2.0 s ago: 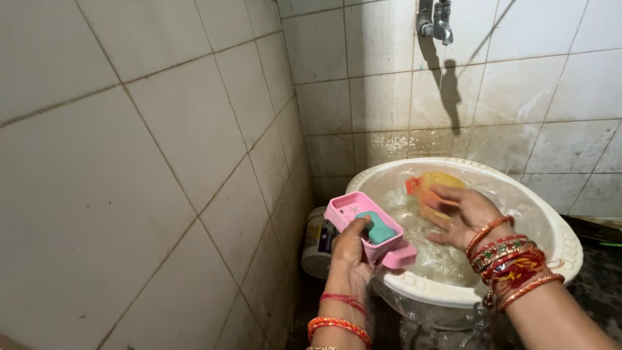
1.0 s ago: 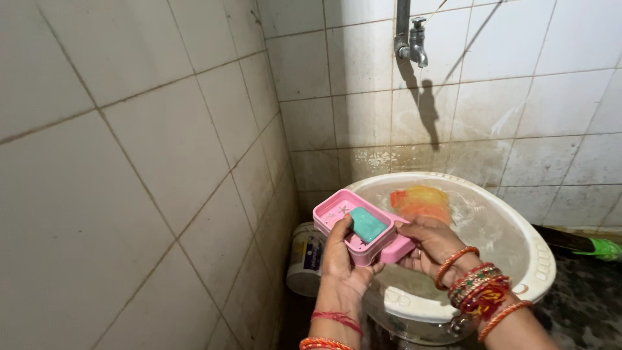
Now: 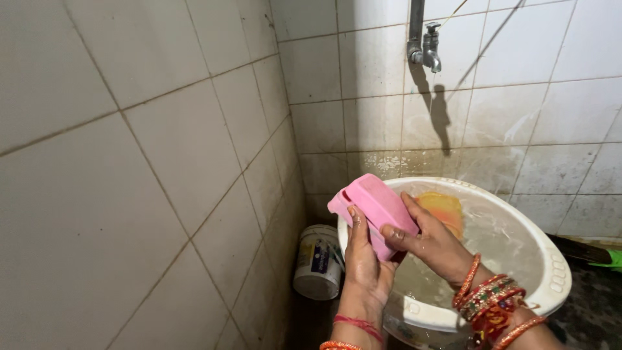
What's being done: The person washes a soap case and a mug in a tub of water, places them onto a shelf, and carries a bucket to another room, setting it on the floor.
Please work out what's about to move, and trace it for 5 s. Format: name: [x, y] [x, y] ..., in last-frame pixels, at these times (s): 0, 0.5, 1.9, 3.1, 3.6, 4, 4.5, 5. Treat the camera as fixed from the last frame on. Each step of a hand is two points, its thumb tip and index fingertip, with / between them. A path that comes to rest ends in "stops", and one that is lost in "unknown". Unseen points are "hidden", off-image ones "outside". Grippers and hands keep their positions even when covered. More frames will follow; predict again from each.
pink soap case: [365, 226] [370, 220] [363, 215] [388, 208] [396, 219] [396, 225] [408, 211] [415, 200]
pink soap case lid: [381, 207] [384, 203] [379, 203] [394, 205] [413, 213] [412, 214] [425, 200] [437, 190]
left hand: [348, 210]/[367, 200] [348, 203]/[371, 192] [353, 199]/[360, 186] [367, 179]/[363, 176] [372, 180]/[367, 171] [368, 190]/[408, 182] [386, 175]/[401, 164] [411, 160]/[388, 142]
right hand: [390, 225]/[403, 196] [388, 228]/[400, 188] [381, 232]/[396, 189] [411, 201]/[399, 192] [427, 181]/[404, 189] [404, 197]/[405, 165] [410, 195]/[416, 147] [428, 184]/[423, 133]

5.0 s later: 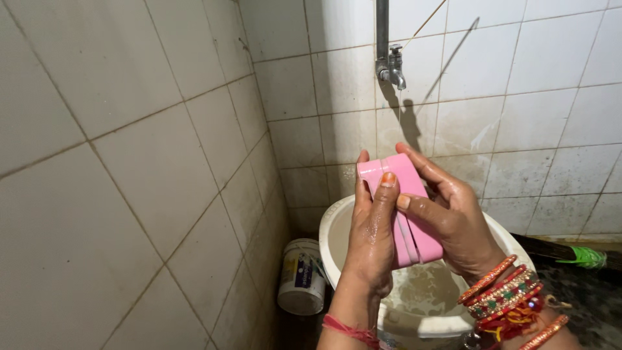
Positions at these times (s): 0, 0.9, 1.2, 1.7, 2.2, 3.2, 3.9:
pink soap case: [393, 214] [380, 220] [374, 231] [396, 183] [448, 74] hidden hidden
pink soap case lid: [412, 204] [393, 209] [385, 219] [406, 166] [461, 50] hidden hidden
left hand: [385, 177]/[367, 159] [366, 187]/[355, 169] [351, 199]/[354, 179] [390, 142]/[385, 135] [434, 11]/[399, 36] unknown
right hand: [402, 199]/[398, 150] [386, 214]/[386, 156] [381, 218]/[378, 167] [432, 161]/[417, 148] [466, 96]/[496, 49] unknown

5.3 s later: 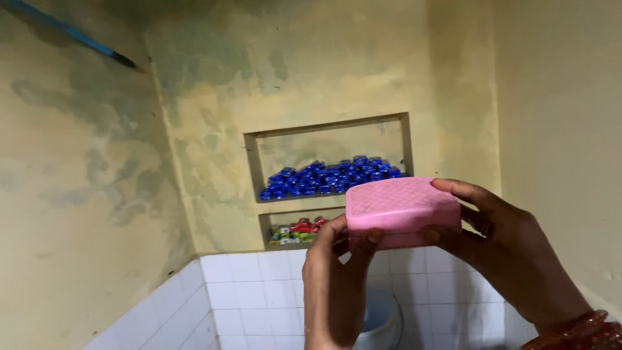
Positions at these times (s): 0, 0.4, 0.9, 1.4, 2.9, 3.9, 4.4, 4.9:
pink soap case: [402, 223] [401, 197] [390, 185] [387, 208] [361, 249] [363, 236] [363, 236] hidden
pink soap case lid: [402, 203] [402, 183] [391, 175] [386, 201] [360, 243] [362, 232] [362, 232] hidden
left hand: [378, 227]/[361, 214] [379, 203]/[365, 191] [372, 193]/[365, 184] [372, 217]/[364, 212] [355, 264]/[349, 259] [333, 253]/[327, 247] [294, 242]/[285, 237] [231, 263]/[209, 256]
right hand: [437, 234]/[435, 189] [424, 206]/[429, 173] [404, 193]/[411, 168] [395, 219]/[396, 201] [372, 265]/[372, 263] [360, 257]/[359, 253] [302, 235]/[297, 225] [241, 248]/[224, 232]

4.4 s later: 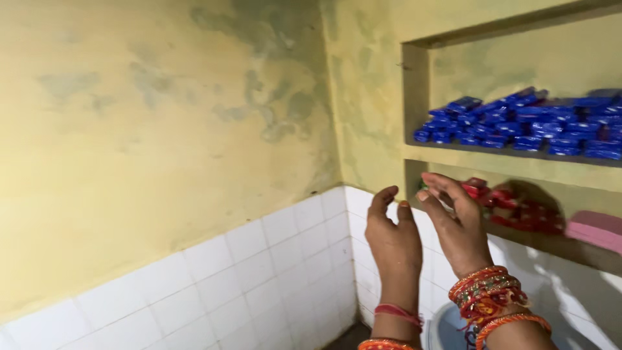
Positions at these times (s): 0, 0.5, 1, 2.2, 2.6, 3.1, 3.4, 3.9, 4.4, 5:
left hand: [402, 202]/[395, 189] [204, 208]/[201, 188] outside outside outside outside outside outside outside outside
right hand: [424, 196]/[426, 177] [229, 193]/[234, 161] outside outside outside outside outside outside outside outside

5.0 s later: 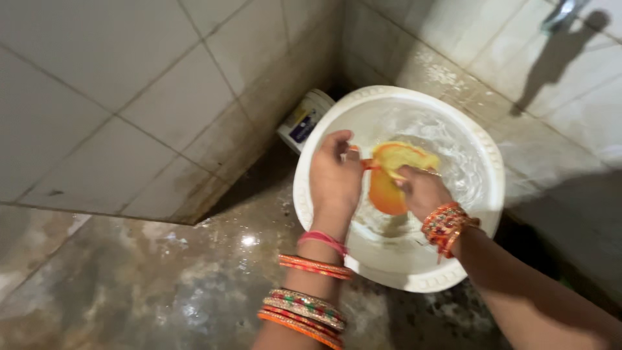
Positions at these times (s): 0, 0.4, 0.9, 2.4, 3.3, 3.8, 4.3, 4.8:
orange and yellow plastic mug: [397, 177] [375, 182] [295, 114] hidden hidden hidden hidden hidden
left hand: [357, 150]/[350, 135] [320, 150]/[318, 139] [280, 108]/[305, 101] unknown
right hand: [402, 181]/[399, 172] [384, 184]/[383, 175] [355, 59]/[335, 70] unknown

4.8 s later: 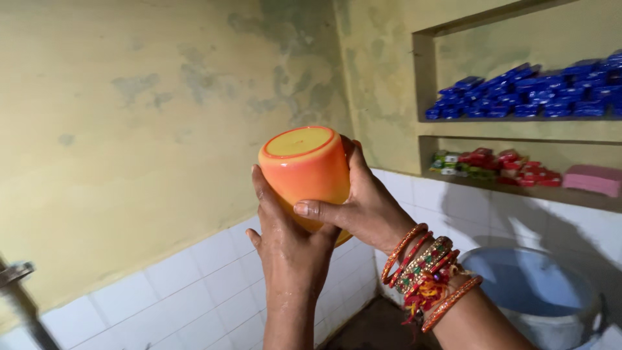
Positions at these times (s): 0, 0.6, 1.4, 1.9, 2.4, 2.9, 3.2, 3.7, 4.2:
orange and yellow plastic mug: [307, 180] [446, 148] [530, 135] [598, 138] outside outside outside outside outside
left hand: [344, 211]/[250, 166] [449, 182]/[369, 141] [493, 169]/[463, 130] [543, 164]/[511, 132] [594, 178]/[566, 150] [602, 195]/[578, 168] [602, 198]/[574, 173] [602, 204]/[573, 181] [607, 204]/[576, 180]
right hand: [300, 205]/[324, 134] [426, 170]/[434, 116] [508, 147]/[540, 99] [569, 149]/[605, 110] [610, 179]/outside [615, 210]/outside [621, 209]/outside [621, 216]/outside outside

